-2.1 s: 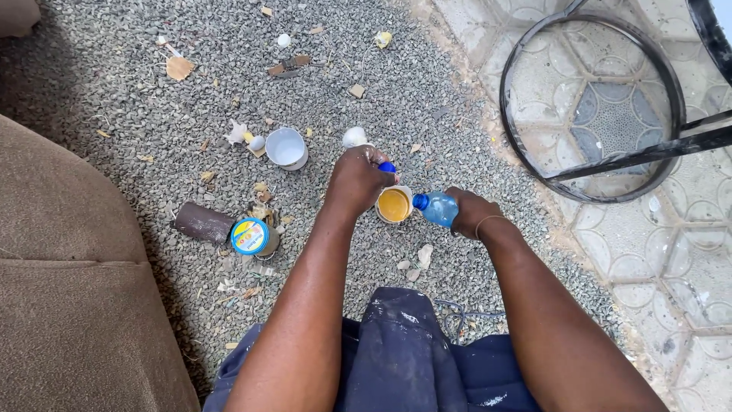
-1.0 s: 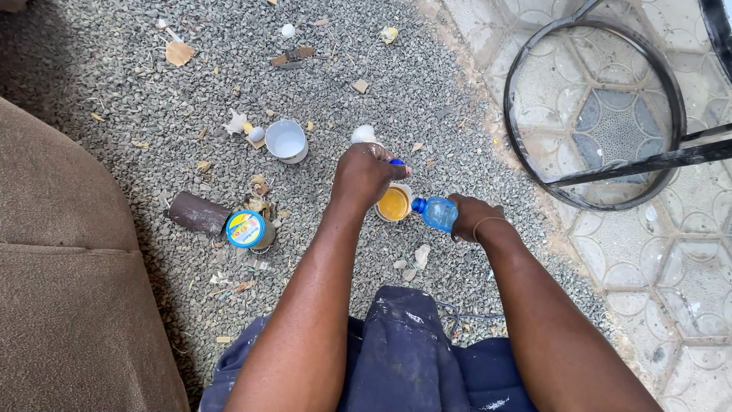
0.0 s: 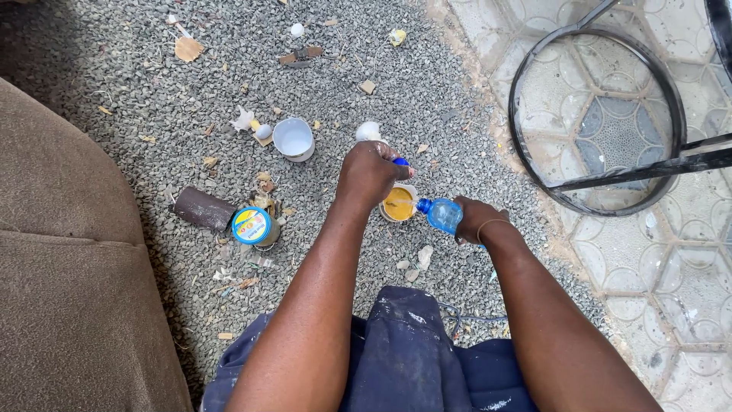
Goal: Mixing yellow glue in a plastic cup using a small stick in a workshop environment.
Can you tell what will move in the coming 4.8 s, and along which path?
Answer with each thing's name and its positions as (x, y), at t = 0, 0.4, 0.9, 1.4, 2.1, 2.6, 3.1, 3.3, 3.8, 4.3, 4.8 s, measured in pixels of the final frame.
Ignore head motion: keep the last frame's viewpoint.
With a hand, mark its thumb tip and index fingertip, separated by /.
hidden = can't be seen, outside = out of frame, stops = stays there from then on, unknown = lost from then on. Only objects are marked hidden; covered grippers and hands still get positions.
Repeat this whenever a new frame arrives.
blue plastic bottle: (446, 215) (448, 215) (438, 196) (420, 173) (404, 171) (393, 171) (387, 168) (386, 165) (389, 163) (382, 165) (344, 172)
blue bottle cap: (400, 162) (401, 163) (414, 169) (392, 155) (384, 163) (373, 156) (370, 159) (369, 156) (366, 147) (363, 141) (345, 144)
crumpled white plastic cup piece: (368, 132) (368, 131) (386, 135) (356, 135) (358, 116) (343, 220) stops
left hand: (408, 176)/(400, 167) (407, 176)/(400, 162) (419, 184)/(414, 164) (401, 163)/(389, 161) (390, 144)/(391, 143) (378, 159)/(371, 161) (365, 153)/(368, 153) (363, 147)/(362, 144) (369, 158)/(376, 138) (372, 154)/(366, 139) (356, 153)/(343, 144)
right hand: (460, 237)/(455, 207) (458, 236)/(456, 206) (430, 221)/(432, 180) (420, 200)/(419, 159) (413, 192)/(409, 161) (406, 191)/(403, 158) (399, 190)/(395, 155) (395, 186)/(392, 154) (396, 182)/(391, 153) (378, 183)/(381, 149) (364, 181)/(369, 143)

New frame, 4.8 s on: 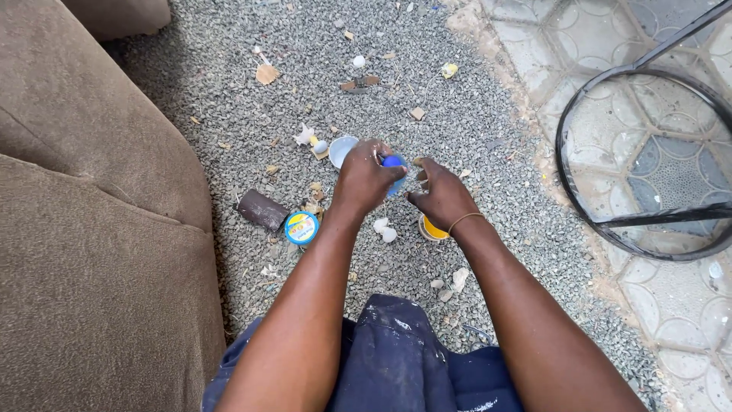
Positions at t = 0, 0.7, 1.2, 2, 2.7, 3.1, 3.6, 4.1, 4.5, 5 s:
blue plastic bottle: (396, 179) (374, 203) (374, 203) (365, 216) (287, 199) stops
blue bottle cap: (392, 164) (423, 206) (423, 206) (407, 221) (300, 189) (287, 188) stops
crumpled white plastic cup piece: (385, 230) (376, 231) (351, 217) (254, 193) (239, 190) (285, 243) (343, 185) (273, 75) (239, 52) (253, 34)
thin white plastic shard: hidden hidden hidden hidden hidden (344, 255) (381, 191) (312, 90) (283, 36) hidden
left hand: (403, 170)/(392, 162) (353, 158)/(344, 155) (353, 203)/(350, 217) (247, 181)/(245, 190) (248, 183)/(239, 185) (268, 223)/(268, 233) (335, 190)/(334, 174) (252, 64)/(264, 69) (238, 47)/(244, 68) (258, 29)/(254, 47)
right hand: (407, 197)/(415, 164) (386, 249)/(381, 245) (346, 221)/(358, 212) (371, 210)/(383, 201) (281, 177)/(295, 177) (346, 245)/(339, 227) (374, 179)/(367, 183) (295, 72)/(300, 97) (279, 30)/(287, 45) (270, 55)/(273, 66)

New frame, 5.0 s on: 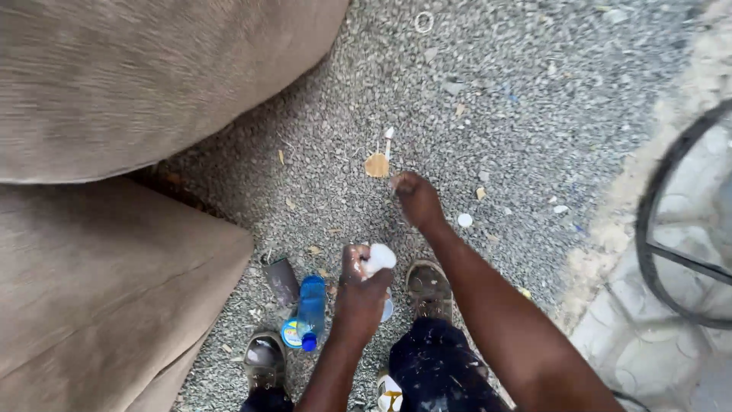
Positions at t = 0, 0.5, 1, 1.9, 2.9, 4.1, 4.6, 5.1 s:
plastic cup of yellow glue: (390, 395) (390, 395) (390, 395) (390, 395) (390, 395) (397, 409) outside hidden
crumpled white plastic cup piece: (381, 257) (372, 266) (359, 326) (306, 273) outside outside outside outside
small white stick: (388, 149) (401, 167) (427, 210) (408, 253) outside outside outside hidden
flat round tan scrap: (377, 165) (391, 180) (409, 208) (374, 243) (379, 208) stops
thin white plastic shard: hidden hidden hidden (424, 244) outside hidden hidden hidden
left hand: (386, 272)/(372, 261) (385, 270)/(368, 266) (372, 336)/(358, 323) (338, 271)/(323, 260) outside outside outside outside
right hand: (400, 181)/(393, 193) (399, 163)/(402, 166) (424, 209)/(428, 191) (422, 243)/(431, 234) outside outside/(413, 405) outside unknown

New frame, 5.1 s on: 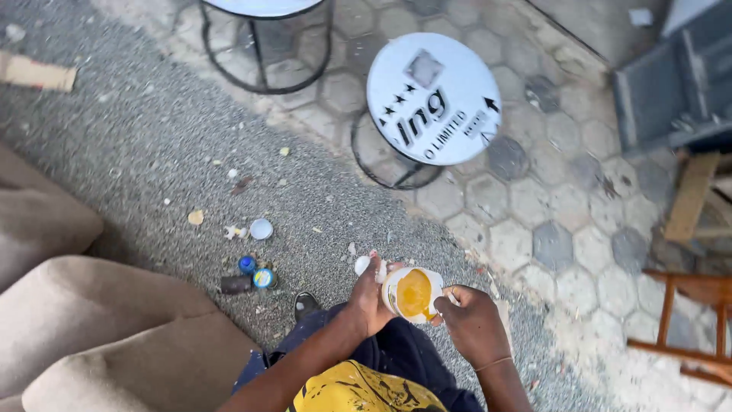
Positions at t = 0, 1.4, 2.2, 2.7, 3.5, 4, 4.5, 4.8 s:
plastic cup of yellow glue: (413, 293) outside outside outside outside (510, 406) stops
crumpled white plastic cup piece: (365, 267) (484, 353) (474, 353) (471, 351) (469, 347) stops
small white stick: (451, 298) outside outside outside outside outside outside outside
left hand: (374, 251)/(390, 273) (513, 357)/(540, 373) (499, 365)/(516, 376) (497, 364)/(511, 375) (495, 358)/(509, 370) (487, 352)/(500, 366) (495, 358)/(506, 372) (494, 356)/(505, 369)
right hand: (440, 301)/(432, 306) outside outside outside outside outside outside outside

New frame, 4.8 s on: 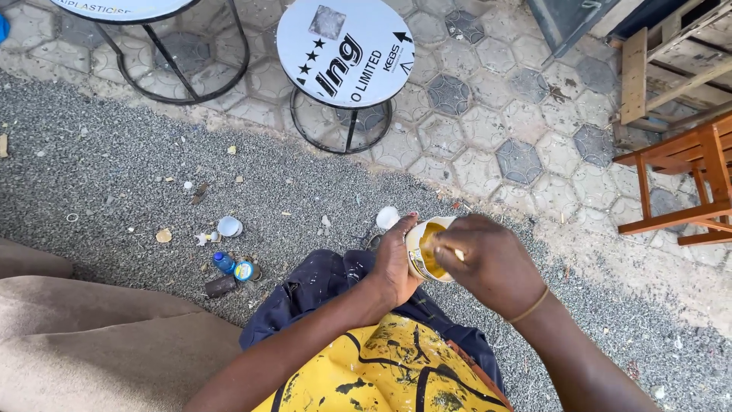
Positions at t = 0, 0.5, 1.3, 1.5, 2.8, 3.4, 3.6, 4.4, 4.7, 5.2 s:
small white stick: (451, 251) (447, 252) (441, 232) (441, 256) (440, 241) (439, 249) (447, 241) (440, 238) (439, 237) (442, 258)
right hand: (432, 247)/(436, 258) (447, 252)/(462, 266) (435, 237)/(439, 242) (431, 256)/(444, 264) (429, 235)/(429, 239) (422, 254)/(429, 263) (436, 244)/(435, 242) (434, 236)/(433, 239) (430, 234)/(433, 240) (430, 255)/(435, 267)

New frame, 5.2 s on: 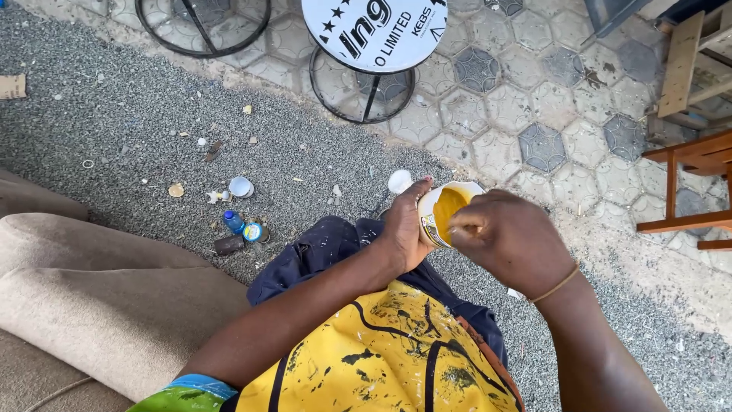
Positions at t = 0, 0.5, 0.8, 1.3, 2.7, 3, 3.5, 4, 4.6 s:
small white stick: (462, 229) (459, 204) (458, 220) (473, 231) (461, 211) (459, 214) (466, 225) (465, 205) (462, 212)
right hand: (450, 224)/(453, 238) (451, 202)/(451, 203) (444, 218)/(443, 232) (466, 229)/(476, 246) (451, 208)/(451, 214) (445, 212)/(439, 210) (459, 226)/(467, 237) (462, 203)/(467, 214) (457, 207)/(465, 223)

